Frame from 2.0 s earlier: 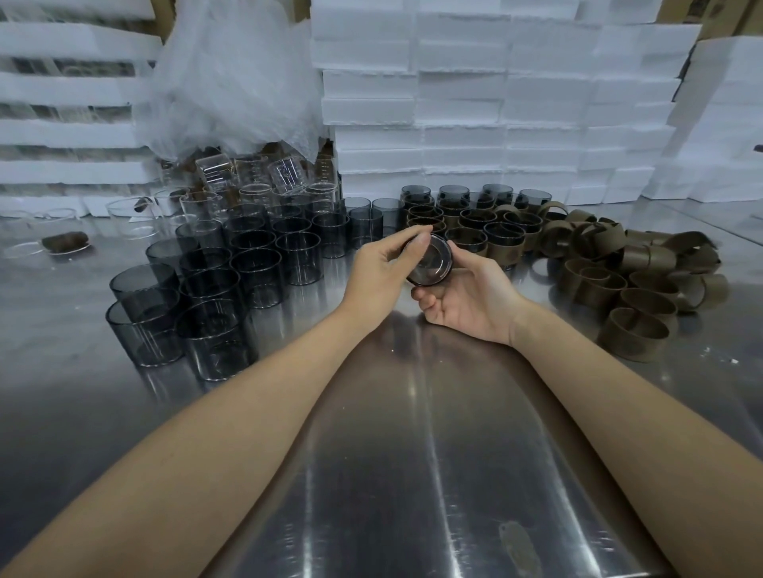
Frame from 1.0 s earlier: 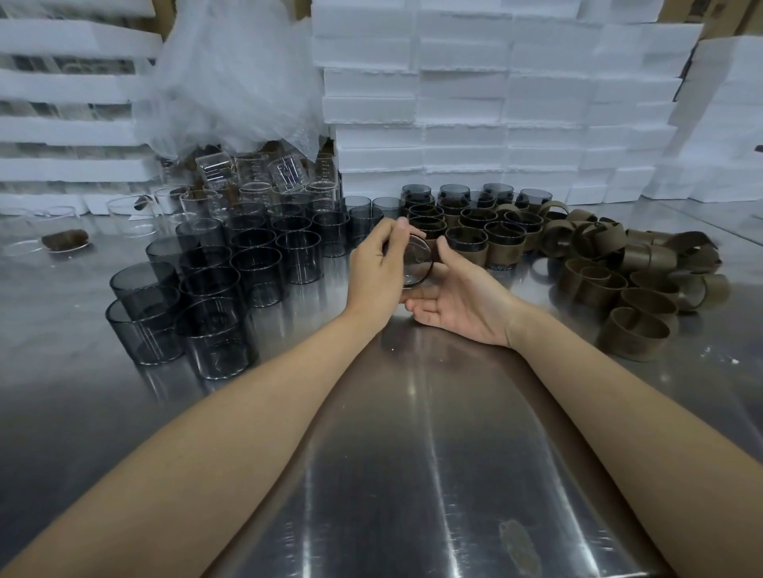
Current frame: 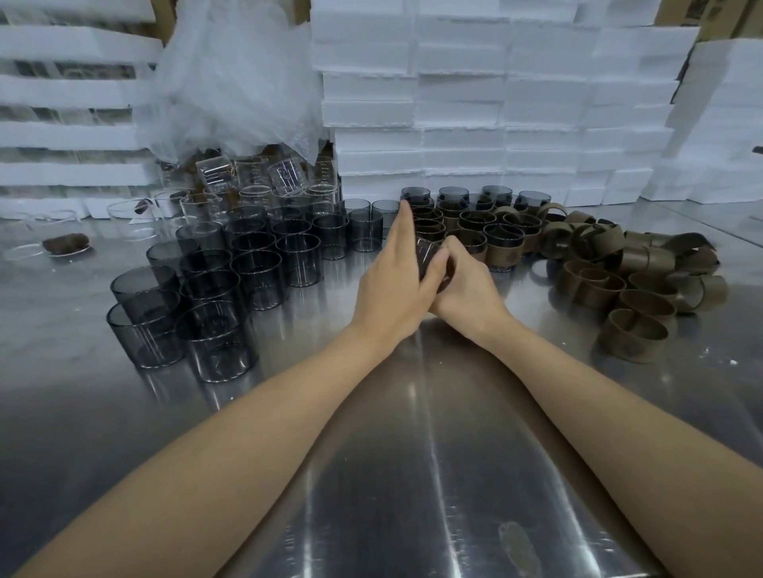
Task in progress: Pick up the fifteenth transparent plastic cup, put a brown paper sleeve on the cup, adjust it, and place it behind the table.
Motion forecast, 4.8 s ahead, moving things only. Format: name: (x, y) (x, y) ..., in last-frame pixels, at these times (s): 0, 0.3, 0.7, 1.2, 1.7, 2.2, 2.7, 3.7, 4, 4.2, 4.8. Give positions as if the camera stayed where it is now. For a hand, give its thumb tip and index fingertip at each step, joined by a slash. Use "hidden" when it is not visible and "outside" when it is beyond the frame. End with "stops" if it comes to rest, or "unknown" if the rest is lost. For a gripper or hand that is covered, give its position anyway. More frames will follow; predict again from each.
smoky transparent plastic cup: (432, 261) (426, 267) (426, 264) (410, 250) (444, 270) (430, 253) (407, 253) (416, 261) (419, 258) (427, 259) (425, 261)
brown paper sleeve: (556, 241) (556, 241) (556, 241) (556, 241) (556, 241) (556, 241) (552, 238) (547, 232) (524, 215) (502, 223) (447, 230)
left hand: (445, 249)/(408, 199) (449, 238)/(435, 248) (407, 222)/(441, 253) (415, 229)/(425, 237) (454, 270)/(441, 270) (411, 234)/(443, 250) (398, 216)/(401, 232) (424, 240)/(423, 236) (416, 244)/(422, 238) (419, 254)/(426, 237) (410, 235)/(428, 240)
right hand: (414, 294)/(440, 273) (410, 298)/(433, 267) (409, 298)/(418, 225) (442, 262)/(431, 218) (483, 223)/(446, 225) (458, 228)/(414, 239) (532, 261)/(545, 238) (539, 232)/(534, 207) (548, 200)/(541, 184) (503, 202)/(513, 181) (463, 260)/(436, 218)

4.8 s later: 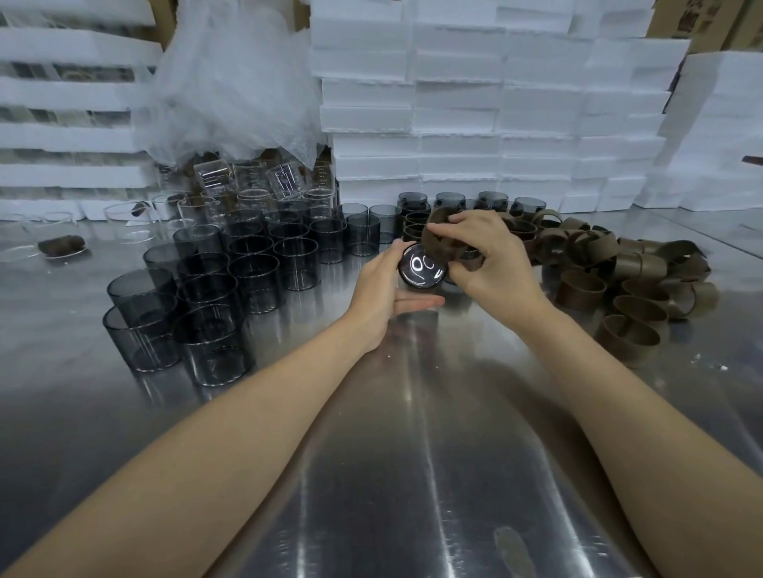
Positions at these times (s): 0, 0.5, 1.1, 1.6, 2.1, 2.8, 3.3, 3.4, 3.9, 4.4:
smoky transparent plastic cup: (422, 266) (425, 269) (430, 264) (428, 260) (425, 258) (427, 261) (430, 257) (428, 257) (439, 251) (436, 254)
brown paper sleeve: (444, 236) (432, 253) (451, 249) (434, 255) (425, 254) (430, 257) (430, 254) (428, 252) (439, 245) (437, 257)
left hand: (407, 240)/(425, 246) (415, 239)/(433, 251) (428, 235)/(436, 243) (430, 259)/(430, 237) (409, 257)/(423, 240) (414, 262)/(423, 239) (412, 262)/(428, 234) (409, 258)/(426, 234) (429, 238)/(443, 250) (418, 234)/(427, 260)
right hand: (460, 266)/(433, 224) (433, 254)/(427, 242) (467, 232)/(451, 221) (446, 233)/(442, 228) (442, 241)/(433, 224) (453, 240)/(434, 231) (453, 237)/(439, 225) (445, 234)/(439, 234) (457, 225)/(430, 238) (461, 223)/(428, 236)

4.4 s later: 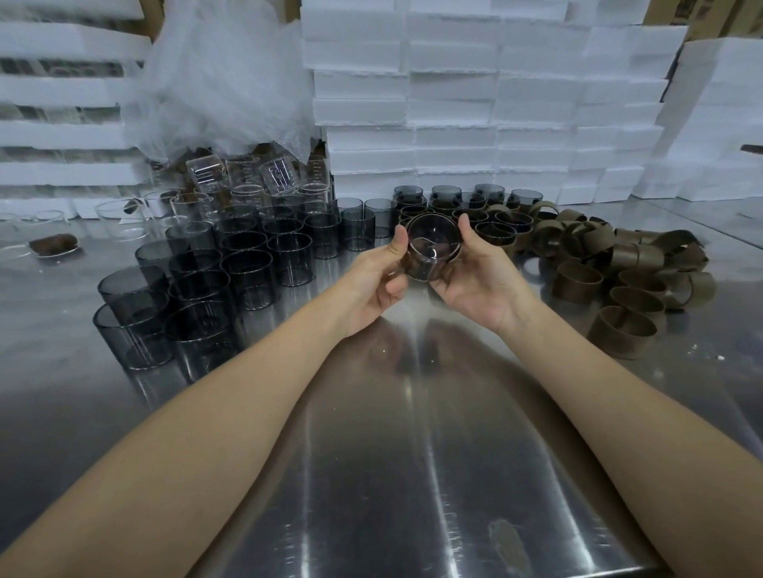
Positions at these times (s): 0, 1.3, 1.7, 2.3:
smoky transparent plastic cup: (430, 247) (422, 258) (419, 261) (419, 269)
brown paper sleeve: (430, 250) (422, 260) (419, 261) (419, 277)
left hand: (411, 227)/(421, 254) (429, 288)/(402, 247) (432, 288)/(401, 249) (430, 301)/(403, 266)
right hand: (455, 215)/(423, 230) (427, 288)/(450, 247) (423, 289)/(444, 252) (424, 295)/(431, 261)

